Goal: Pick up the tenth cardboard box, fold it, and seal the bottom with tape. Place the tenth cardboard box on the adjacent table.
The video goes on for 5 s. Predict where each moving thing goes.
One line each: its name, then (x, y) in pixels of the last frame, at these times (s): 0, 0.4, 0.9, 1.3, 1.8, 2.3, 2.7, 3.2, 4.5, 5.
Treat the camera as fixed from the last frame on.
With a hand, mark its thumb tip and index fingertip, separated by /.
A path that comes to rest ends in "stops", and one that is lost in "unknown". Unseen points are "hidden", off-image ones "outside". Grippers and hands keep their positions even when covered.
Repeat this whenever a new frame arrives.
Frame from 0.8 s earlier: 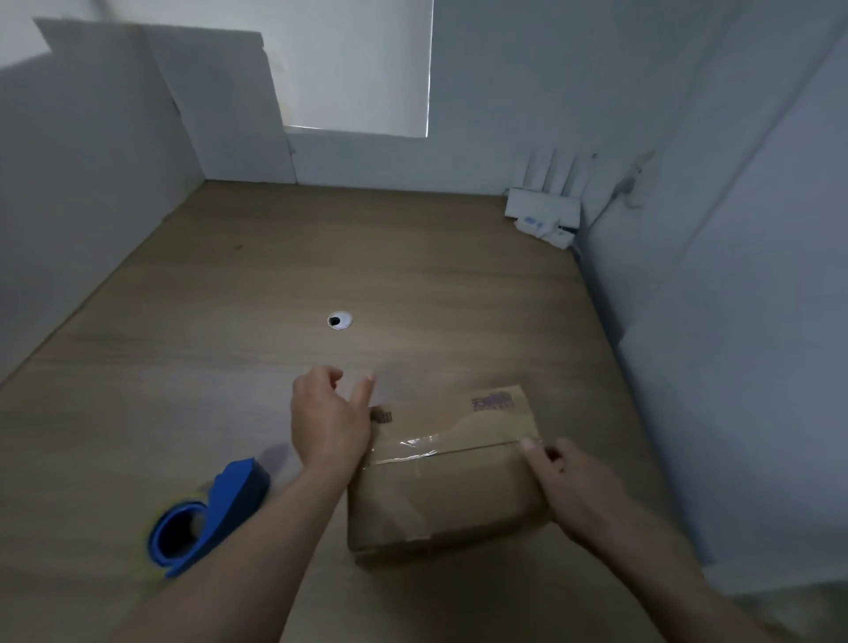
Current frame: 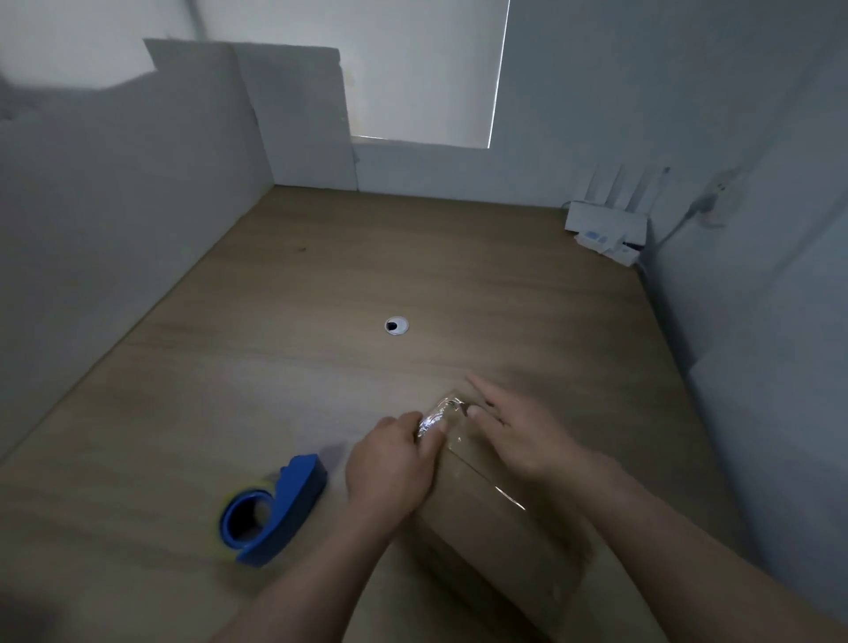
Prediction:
small brown cardboard box with taped bottom: (498, 514) (493, 516) (532, 552) (500, 575) (507, 581) (494, 337) (473, 469) (458, 462) hidden hidden
left hand: (442, 416)/(423, 438) (376, 420)/(405, 437) (424, 426)/(413, 437) (418, 444)/(427, 476) (423, 467)/(431, 499) (459, 375)/(446, 310) (425, 484)/(424, 484) (390, 472)/(386, 452) unknown
right hand: (469, 408)/(465, 370) (461, 389)/(464, 425) (512, 413)/(496, 424) (502, 450)/(507, 474) (501, 444)/(493, 473) (573, 329)/(561, 287) (528, 479)/(524, 480) (528, 472)/(499, 493) unknown

